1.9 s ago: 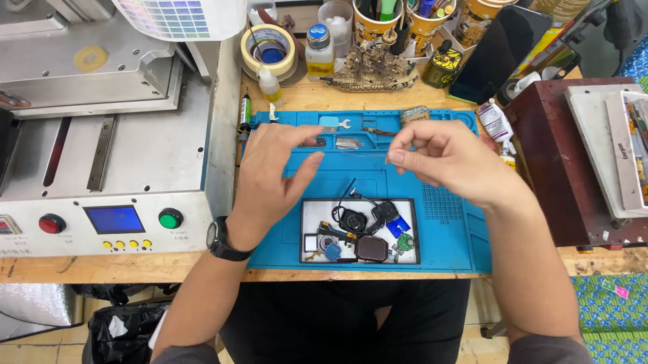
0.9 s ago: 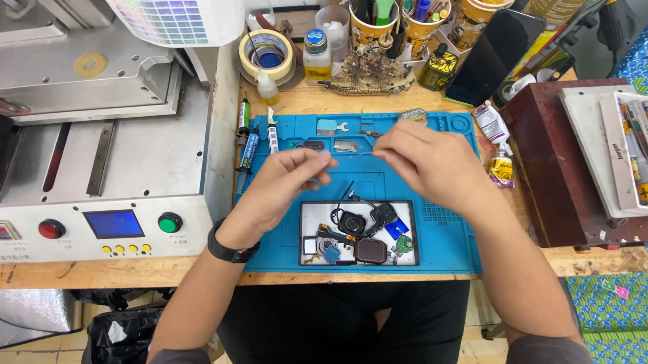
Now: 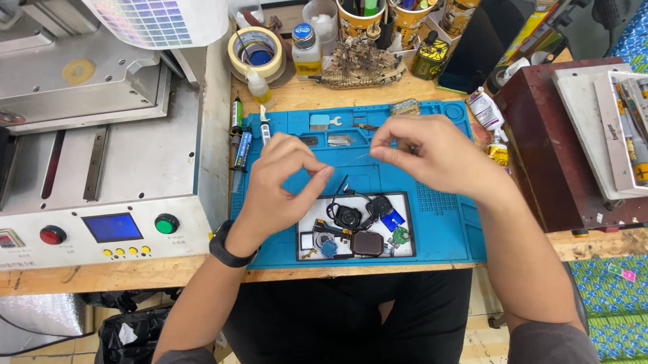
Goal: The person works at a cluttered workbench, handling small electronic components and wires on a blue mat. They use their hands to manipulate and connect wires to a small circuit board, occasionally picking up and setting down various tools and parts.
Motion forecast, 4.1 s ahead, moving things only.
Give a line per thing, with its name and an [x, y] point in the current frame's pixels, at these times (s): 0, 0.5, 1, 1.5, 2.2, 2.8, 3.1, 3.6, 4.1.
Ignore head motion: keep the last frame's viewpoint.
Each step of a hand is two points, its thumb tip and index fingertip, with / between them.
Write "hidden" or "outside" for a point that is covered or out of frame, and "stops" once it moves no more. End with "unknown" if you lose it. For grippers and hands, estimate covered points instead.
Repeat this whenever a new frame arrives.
thin wire: [355, 159] [359, 157] [351, 163] [359, 142] [368, 145] [360, 167] [373, 150] [377, 163] [402, 117]
black-rimmed tray of watch parts: [355, 226] [355, 226] [355, 226] [355, 226] [352, 201] [348, 205] [348, 205] [344, 209] [323, 212]
black smartwatch with strap: [344, 187] [344, 187] [344, 187] [344, 187] [344, 187] [344, 187] [344, 187] [344, 187] [421, 200]
left hand: [329, 168]/[326, 176] [295, 139]/[311, 117] [330, 169]/[330, 164] [322, 160]/[308, 141] [365, 235]/[362, 232] [343, 172]/[347, 167] [356, 210]/[341, 179] [334, 186]/[333, 187] [412, 205]/[409, 212]
right hand: [374, 150]/[373, 152] [375, 155]/[374, 160] [374, 159]/[373, 162] [379, 138]/[378, 140] [383, 145]/[383, 150] [372, 167]/[374, 176] [387, 151]/[387, 158] [379, 162]/[381, 168] [409, 107]/[410, 115]

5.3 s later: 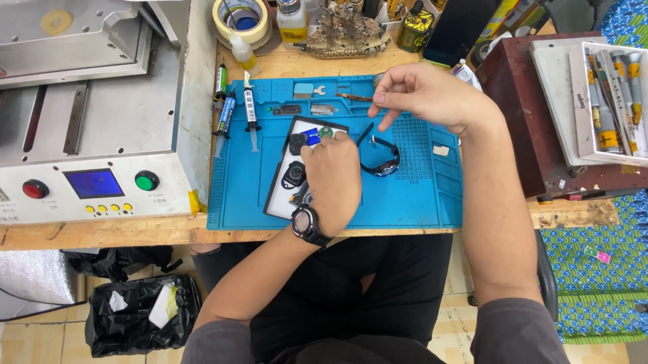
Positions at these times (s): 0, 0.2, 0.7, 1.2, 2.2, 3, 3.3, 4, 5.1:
thin wire: [367, 100] [367, 100] [351, 131] [344, 133] [350, 108] [340, 127] [335, 130] [332, 128] [338, 140]
left hand: [333, 146]/[342, 155] [332, 134]/[342, 149] [337, 131]/[345, 112] [322, 133]/[329, 129] [320, 122]/[319, 88] [314, 114]/[316, 110] [323, 121]/[323, 118] [318, 132]/[329, 136] [330, 136]/[323, 136]
right hand: [375, 99]/[377, 105] [374, 99]/[376, 104] [360, 134]/[361, 144] [360, 134]/[364, 147] [370, 112]/[366, 116] [364, 123]/[359, 128] [352, 135]/[340, 136] [346, 112]/[341, 119] [343, 138]/[343, 143]

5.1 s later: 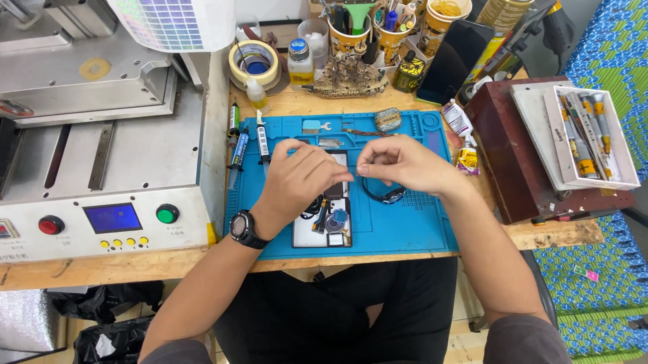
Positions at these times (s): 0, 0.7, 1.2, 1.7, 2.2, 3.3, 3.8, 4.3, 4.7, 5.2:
thin wire: [354, 173] [353, 163] [351, 166] [341, 163] [354, 171] [350, 163] [350, 170] [340, 165] [347, 167] [351, 170]
left hand: [348, 169]/[341, 170] [347, 176]/[350, 151] [347, 168]/[346, 166] [310, 136]/[320, 174] [343, 172]/[347, 170] [351, 174]/[352, 136] [346, 172]/[342, 170] [327, 145]/[327, 184] [344, 175]/[348, 152] [347, 173]/[342, 176]
right hand: [358, 171]/[358, 175] [361, 165]/[360, 168] [359, 162]/[360, 165] [353, 158]/[359, 163] [362, 173]/[361, 177] [358, 160]/[356, 163] [355, 167]/[350, 171] [353, 159]/[355, 168] [354, 163]/[353, 170] [353, 164]/[352, 170]

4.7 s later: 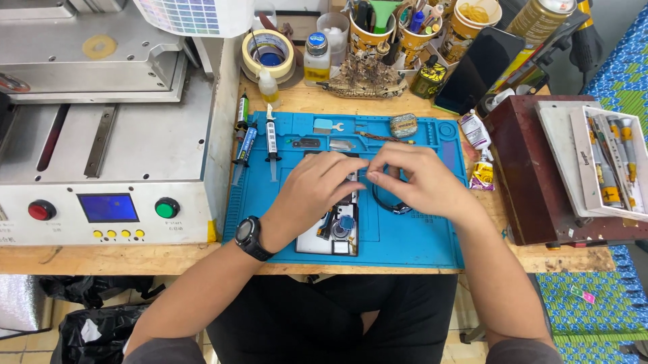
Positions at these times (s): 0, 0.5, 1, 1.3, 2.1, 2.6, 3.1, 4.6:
left hand: [359, 183]/[366, 160] [362, 181]/[357, 184] [354, 165]/[354, 198] [344, 159]/[345, 147] [353, 160]/[353, 185] [327, 141]/[332, 188] [351, 181]/[360, 169] [353, 178]/[361, 173]

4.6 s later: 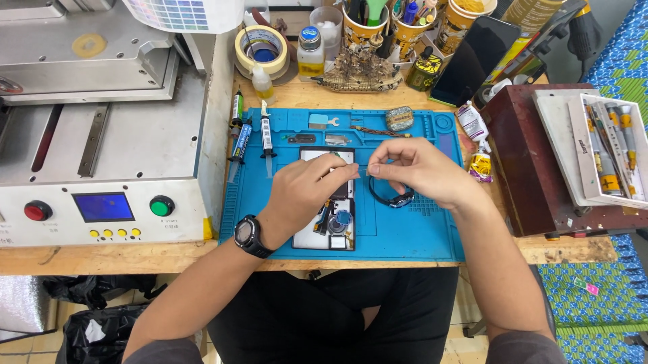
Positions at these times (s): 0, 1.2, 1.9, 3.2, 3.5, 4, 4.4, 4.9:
thin wire: [363, 170] [353, 160] [357, 167] [366, 171] [359, 164] [356, 156] [363, 166] [355, 155]
left hand: [347, 174]/[355, 168] [330, 144]/[333, 190] [350, 165]/[350, 163] [353, 173]/[354, 168] [350, 164]/[346, 166] [330, 141]/[334, 186] [351, 168]/[360, 147] [344, 153]/[338, 163]
right hand: [373, 170]/[368, 174] [367, 158]/[367, 162] [368, 160]/[366, 166] [375, 166]/[371, 169] [370, 159]/[366, 160] [371, 153]/[366, 155] [372, 165]/[369, 167] [368, 156]/[363, 157]

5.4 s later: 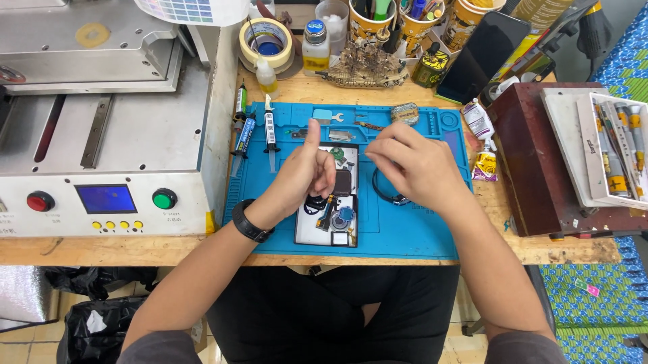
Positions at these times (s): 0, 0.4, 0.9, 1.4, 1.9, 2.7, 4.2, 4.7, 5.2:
thin wire: [358, 153] [369, 161] [361, 153] [362, 150] [364, 160] [358, 154] [366, 170] [353, 162] [361, 159]
left hand: [311, 122]/[333, 184] [356, 166]/[364, 138] [350, 153]/[348, 161] [339, 141]/[337, 164] [356, 158]/[354, 158] [334, 140]/[337, 159] [356, 166]/[358, 168] [350, 151]/[345, 176] [357, 168]/[354, 136]
right hand: [374, 148]/[370, 154] [381, 154]/[378, 159] [374, 150]/[370, 151] [378, 149]/[372, 151] [374, 158]/[370, 160] [373, 153]/[369, 157] [373, 169]/[372, 174] [365, 160]/[367, 166] [372, 155]/[370, 159]

